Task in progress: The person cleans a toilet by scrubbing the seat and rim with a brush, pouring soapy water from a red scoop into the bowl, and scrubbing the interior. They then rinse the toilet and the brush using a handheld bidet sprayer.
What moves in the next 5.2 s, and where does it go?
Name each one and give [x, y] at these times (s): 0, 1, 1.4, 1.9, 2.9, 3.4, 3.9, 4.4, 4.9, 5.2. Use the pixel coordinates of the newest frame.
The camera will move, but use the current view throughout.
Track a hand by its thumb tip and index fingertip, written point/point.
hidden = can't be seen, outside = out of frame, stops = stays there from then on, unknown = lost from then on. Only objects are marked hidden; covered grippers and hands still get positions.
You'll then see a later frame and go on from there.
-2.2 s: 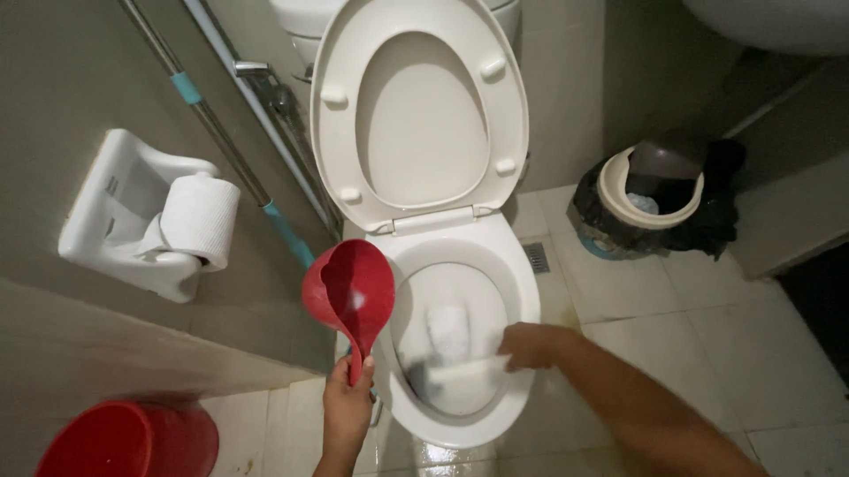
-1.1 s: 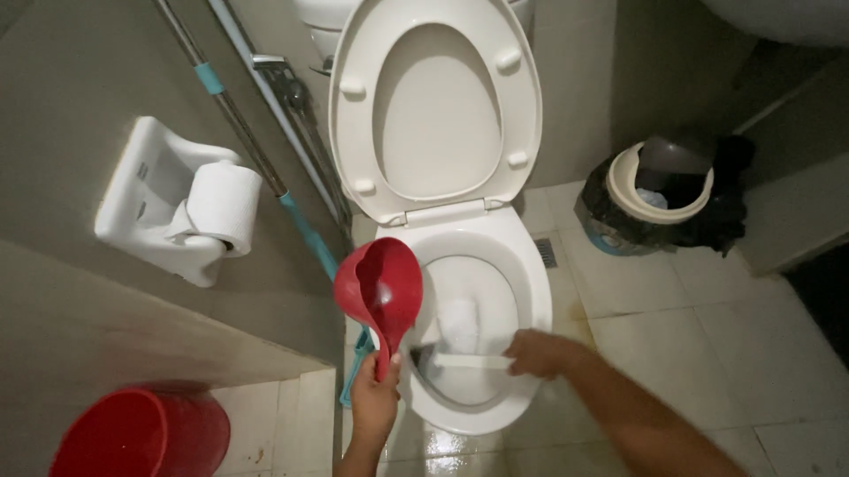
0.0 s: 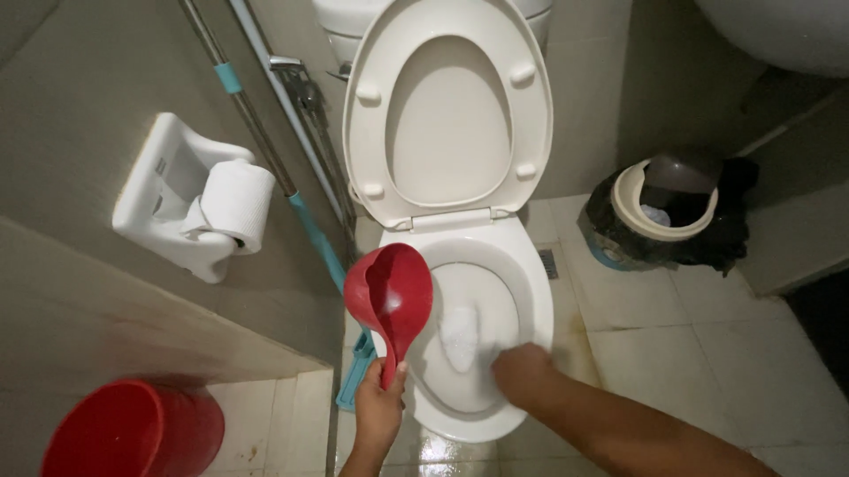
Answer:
red plastic scoop: [390, 297] [392, 281] [390, 277] [388, 275] [397, 270] [405, 277] [411, 275] [472, 157] outside outside
white toilet brush: [492, 375] [483, 296] [496, 295] [498, 292] [482, 310] [493, 360] [471, 346] [553, 290] [762, 201] [738, 186]
left hand: [403, 364]/[402, 366] [412, 340]/[406, 337] [411, 338]/[406, 336] [411, 336]/[406, 335] [419, 330]/[417, 330] [419, 339]/[417, 340] [417, 357]/[416, 359] [481, 287]/[487, 301] outside/[790, 195] [819, 157]/[737, 185]
right hand: [519, 376]/[523, 365] [533, 318]/[511, 295] [528, 320]/[525, 306] [533, 317]/[534, 303] [526, 325]/[509, 309] [515, 386]/[521, 386] [506, 372]/[501, 366] [683, 337]/[648, 325] outside outside

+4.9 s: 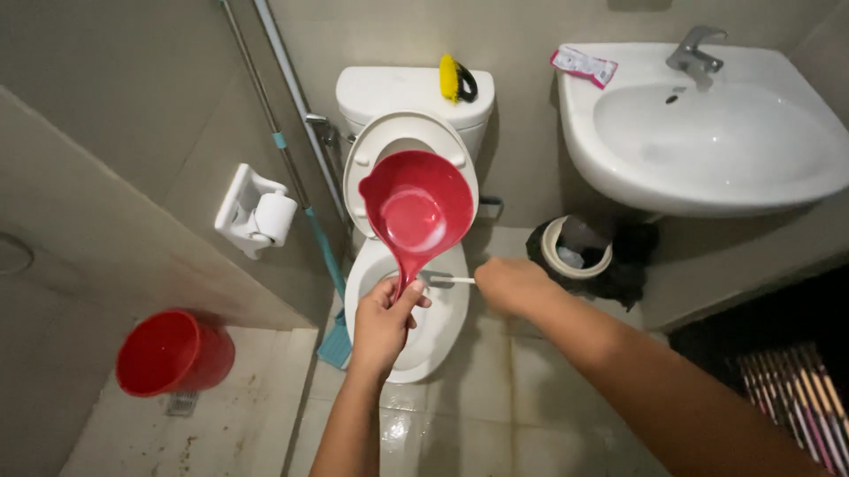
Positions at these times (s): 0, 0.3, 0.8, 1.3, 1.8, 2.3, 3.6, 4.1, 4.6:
red plastic scoop: [415, 212] [400, 208] [386, 177] [379, 120] [377, 74] [383, 62] [392, 65] stops
white toilet brush: [455, 280] [460, 271] [435, 224] [452, 189] [487, 166] [492, 143] [487, 163] [453, 171] [422, 179]
left hand: [417, 283]/[422, 283] [409, 277]/[412, 277] [379, 216]/[385, 221] [367, 148]/[372, 159] [387, 96]/[387, 99] [387, 76]/[381, 79] [410, 117]/[404, 92] [418, 117]/[402, 77] [384, 143]/[363, 96]
right hand: [506, 302]/[500, 296] [511, 282]/[504, 280] [479, 224]/[473, 224] [468, 177]/[465, 183] [505, 161]/[506, 164] [511, 148]/[511, 152] [492, 153]/[492, 157] [469, 162]/[467, 165] [437, 160]/[435, 159]

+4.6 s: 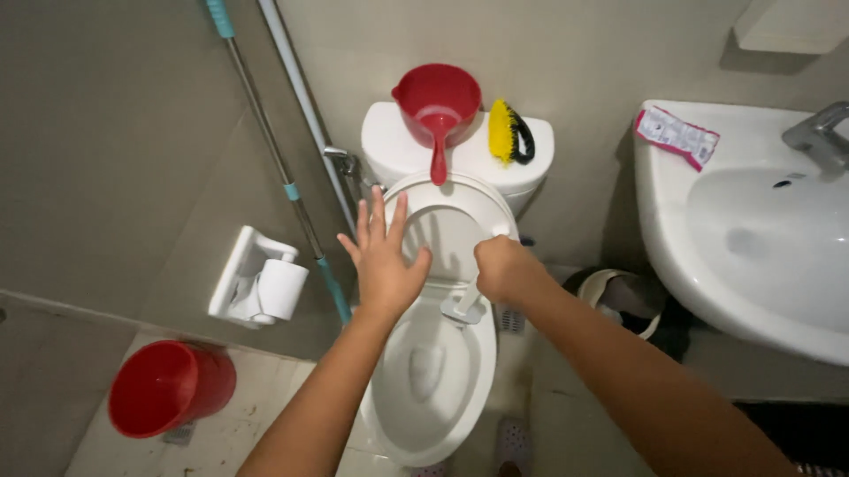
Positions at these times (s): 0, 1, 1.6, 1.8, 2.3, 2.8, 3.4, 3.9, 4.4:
white toilet brush: [468, 297] [417, 264] [350, 247] [339, 234] [333, 214] [329, 210] [331, 204] [330, 211] [346, 213]
chrome handheld bidet sprayer: [341, 162] [341, 162] [341, 162] [341, 162] [341, 162] [341, 162] [332, 156] [301, 123] [272, 162]
left hand: [425, 255]/[404, 195] [375, 232]/[353, 200] [333, 203]/[317, 175] [325, 190]/[307, 168] [337, 170]/[329, 150] [338, 170]/[339, 142] [349, 159]/[351, 158] [321, 139]/[326, 129] [286, 175]/[246, 157]
right hand: [491, 276]/[488, 270] [406, 244]/[421, 238] [346, 212]/[358, 200] [335, 206]/[349, 195] [333, 188]/[344, 181] [333, 180]/[343, 175] [335, 178]/[343, 171] [335, 182]/[342, 172] [355, 189]/[356, 191]

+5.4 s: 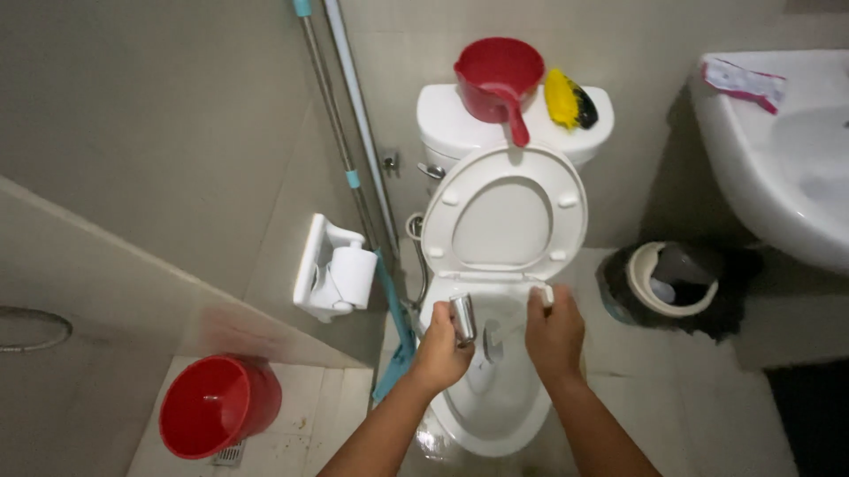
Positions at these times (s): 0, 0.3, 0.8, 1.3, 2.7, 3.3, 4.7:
white toilet brush: [513, 327] [544, 346] [573, 376] [558, 374] [570, 394] [571, 385] [557, 403]
chrome handheld bidet sprayer: [462, 321] [445, 352] [455, 358] [473, 354] [491, 378] [481, 380] [464, 392]
left hand: [469, 339]/[452, 312] [468, 364]/[452, 347] [491, 380]/[467, 367] [492, 385]/[488, 371] [504, 409]/[495, 408] [495, 415]/[485, 413] [475, 431]/[469, 426]
right hand: [533, 291]/[540, 303] [592, 342]/[592, 342] [616, 377]/[603, 369] [578, 369]/[574, 364] [609, 391]/[597, 388] [608, 388]/[598, 384] [580, 409]/[570, 397]

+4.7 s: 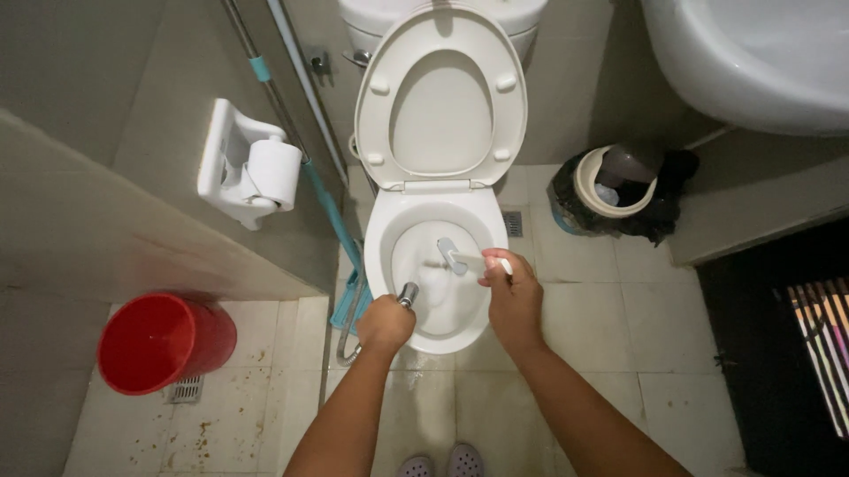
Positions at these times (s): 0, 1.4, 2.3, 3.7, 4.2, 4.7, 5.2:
white toilet brush: [471, 261] [503, 279] [513, 305] [434, 330] [415, 334] [415, 342] [448, 365]
chrome handheld bidet sprayer: [407, 295] [439, 297] [435, 349] [371, 377] [343, 380] [358, 413] [393, 433]
left hand: [404, 313]/[401, 311] [436, 314]/[430, 312] [423, 366]/[421, 363] [359, 399]/[358, 390] [336, 404]/[333, 394] [350, 433]/[347, 431] [375, 457]/[378, 449]
right hand: [492, 262]/[485, 254] [522, 275]/[517, 271] [538, 304]/[532, 296] [452, 321]/[446, 312] [436, 327]/[431, 317] [439, 335]/[432, 324] [472, 360]/[464, 349]

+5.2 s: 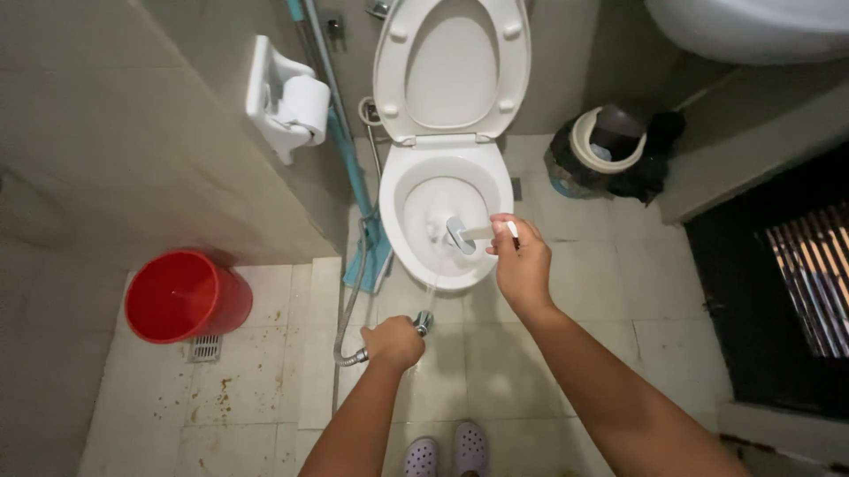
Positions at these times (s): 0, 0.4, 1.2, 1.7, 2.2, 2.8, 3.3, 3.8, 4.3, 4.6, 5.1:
white toilet brush: [478, 233] [503, 237] [514, 200] [506, 190] [515, 170] [504, 166] [491, 156] [491, 135] [512, 118] [523, 113] [523, 112]
chrome handheld bidet sprayer: [422, 323] [455, 325] [423, 267] [426, 233] [442, 215] [441, 202] [428, 179] [430, 174] [455, 167] [459, 168] [463, 167]
left hand: [408, 341]/[409, 339] [442, 344]/[440, 340] [418, 276]/[407, 274] [425, 251]/[419, 249] [439, 233]/[432, 235] [438, 217]/[432, 219] [423, 193]/[419, 196] [426, 189]/[421, 193] [453, 179]/[448, 185] [460, 182]/[454, 187] [464, 183]/[457, 189]
right hand: [499, 224]/[491, 220] [524, 227]/[516, 222] [535, 189]/[527, 185] [528, 177]/[516, 174] [535, 156]/[525, 153] [520, 145]/[512, 145] [507, 137]/[501, 140] [516, 120]/[510, 120] [549, 93]/[540, 98] [565, 84]/[554, 90] [564, 82]/[552, 87]

